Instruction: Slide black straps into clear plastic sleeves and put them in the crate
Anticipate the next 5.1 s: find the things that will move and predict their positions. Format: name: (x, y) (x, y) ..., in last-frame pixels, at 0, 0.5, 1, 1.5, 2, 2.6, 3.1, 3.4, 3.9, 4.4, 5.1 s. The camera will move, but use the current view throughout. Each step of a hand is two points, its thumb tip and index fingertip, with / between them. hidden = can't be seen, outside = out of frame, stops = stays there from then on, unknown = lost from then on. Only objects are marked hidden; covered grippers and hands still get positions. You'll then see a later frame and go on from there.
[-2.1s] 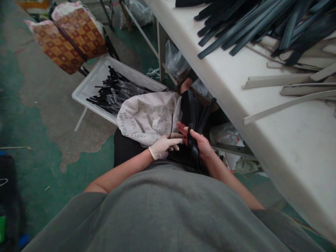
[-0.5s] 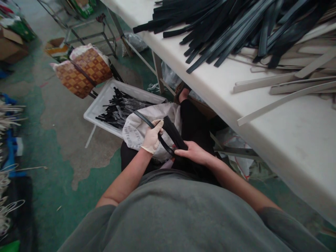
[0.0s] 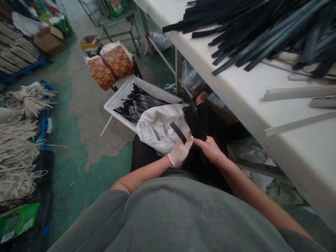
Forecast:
bundle of black straps: (203, 140) (212, 142) (213, 142) (204, 146) (206, 145) (207, 146) (202, 151) (197, 155) (196, 146) (207, 145) (195, 158)
black strap: (184, 138) hidden hidden hidden hidden (196, 129) (187, 133) (181, 140) (181, 134) (192, 133) (176, 154)
clear plastic sleeve: hidden hidden (168, 125) (169, 136) (170, 131) (176, 130) (188, 143) (189, 154) (183, 154) (135, 107) (150, 138)
right hand: (190, 139)/(192, 143) (203, 136)/(202, 141) (204, 134)/(201, 136) (193, 136)/(191, 138) (195, 135)/(194, 137) (196, 134)/(195, 136) (190, 140)/(189, 141) (184, 145)/(185, 148) (184, 145)/(185, 145) (195, 140)/(191, 146) (183, 163)/(188, 168)

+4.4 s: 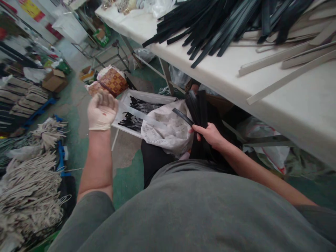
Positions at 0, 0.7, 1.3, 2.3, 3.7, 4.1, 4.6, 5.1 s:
bundle of black straps: (203, 127) (196, 141) (191, 141) (178, 145) (186, 145) (180, 138) (209, 141) (202, 116)
black strap: (188, 120) (179, 143) (176, 142) (159, 150) (169, 150) (172, 146) (177, 151) (173, 153)
clear plastic sleeve: (134, 112) (154, 136) (156, 138) (125, 146) (139, 147) (152, 144) (169, 150) (176, 154)
left hand: (100, 98)/(107, 93) (157, 131)/(161, 133) (163, 133)/(166, 133) (134, 145)/(140, 143) (148, 143)/(153, 142) (167, 142)/(174, 144) (131, 140)/(135, 134) (172, 143)/(175, 140)
right hand: (192, 126)/(191, 132) (186, 148)/(192, 152) (184, 146)/(187, 148) (174, 153)/(183, 156) (179, 153)/(184, 154) (175, 147)/(176, 145) (198, 155)/(201, 154) (193, 123)/(187, 117)

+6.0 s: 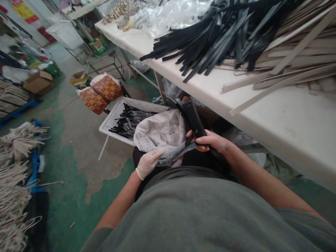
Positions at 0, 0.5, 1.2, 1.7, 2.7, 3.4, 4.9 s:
bundle of black straps: (201, 136) (196, 134) (188, 97) (199, 132) (178, 123) (183, 112) (183, 147)
black strap: (169, 156) (177, 154) (138, 113) hidden hidden hidden hidden
clear plastic sleeve: (170, 157) (174, 156) (142, 112) hidden hidden hidden hidden
clear plastic sleeve: hidden hidden hidden hidden (167, 142) (159, 144) (137, 151)
left hand: (158, 157)/(164, 151) (180, 154)/(180, 155) unknown
right hand: (196, 141)/(187, 136) (182, 144)/(185, 145) (177, 102)/(178, 101) (190, 135)/(190, 139) (168, 129)/(168, 127) (175, 118)/(175, 116) (175, 154)/(176, 152)

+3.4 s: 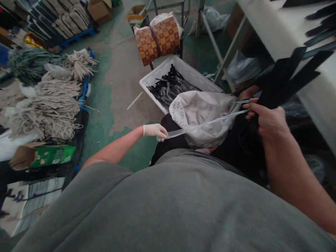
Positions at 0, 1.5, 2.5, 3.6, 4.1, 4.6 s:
bundle of black straps: (269, 102) (235, 141) (225, 138) (231, 131) (227, 143) (220, 140)
black strap: hidden (211, 135) (209, 133) (210, 136) (201, 139) (196, 136)
clear plastic sleeve: (206, 123) (177, 118) (178, 121) (185, 118) (173, 122) (167, 120)
left hand: (168, 139)/(168, 139) (185, 117)/(189, 120) (197, 124)/(194, 127) (198, 127)/(196, 123) (184, 127)/(180, 129) (185, 129)/(182, 129)
right hand: (246, 105)/(250, 102) (222, 142)/(221, 141) (217, 137)/(218, 138) (220, 127)/(219, 131) (216, 149)/(215, 150) (206, 144)/(211, 149)

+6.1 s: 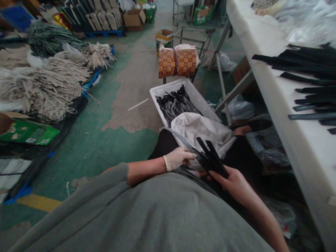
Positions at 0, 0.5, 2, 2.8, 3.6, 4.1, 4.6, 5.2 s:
bundle of black straps: (219, 169) (221, 167) (270, 174) (267, 186) (250, 169) (252, 173) (225, 156) (247, 135)
black strap: (198, 155) (204, 161) (218, 163) (192, 162) hidden hidden hidden hidden
clear plastic sleeve: (181, 139) (191, 145) (215, 168) (182, 159) hidden hidden hidden hidden
clear plastic sleeve: hidden hidden hidden hidden hidden (193, 137) (205, 159) (217, 143)
left hand: (200, 157)/(195, 156) (207, 162)/(204, 161) (210, 166)/(216, 160) (182, 135)/(179, 138) (194, 148)/(192, 146) (195, 137)/(189, 139) (207, 158)/(197, 158) (211, 154)/(209, 157)
right hand: (209, 172)/(209, 176) (210, 167)/(207, 164) (256, 172)/(246, 163) (251, 179)/(244, 176) (238, 164)/(233, 163) (243, 166)/(236, 169) (213, 152)/(213, 150) (231, 134)/(234, 132)

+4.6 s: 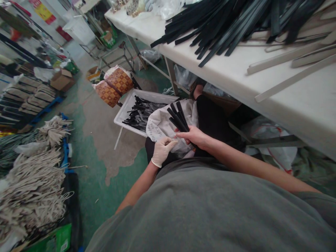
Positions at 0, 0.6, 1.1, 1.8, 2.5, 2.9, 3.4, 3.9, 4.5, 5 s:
bundle of black straps: (185, 129) (184, 102) (191, 95) (190, 124) (181, 141) (175, 140) (179, 135) stops
black strap: hidden hidden hidden (182, 125) (172, 144) (170, 143) stops
clear plastic sleeve: (177, 142) (175, 124) (172, 127) (124, 145) (149, 144) (150, 149) (139, 148) (138, 148) (142, 146) (145, 146)
left hand: (177, 141)/(173, 146) (178, 136)/(181, 137) (161, 154)/(163, 153) (114, 143)/(115, 141) (157, 137)/(159, 137) (162, 140)/(163, 142) (153, 142)/(156, 144) (156, 143)/(159, 143) (154, 141)/(157, 142) (163, 141)/(167, 140)
right hand: (175, 135)/(176, 132) (176, 111)/(176, 108) (182, 103)/(184, 99) (183, 128)/(189, 134) (177, 146)/(182, 150) (174, 145)/(177, 147) (172, 144)/(178, 145) stops

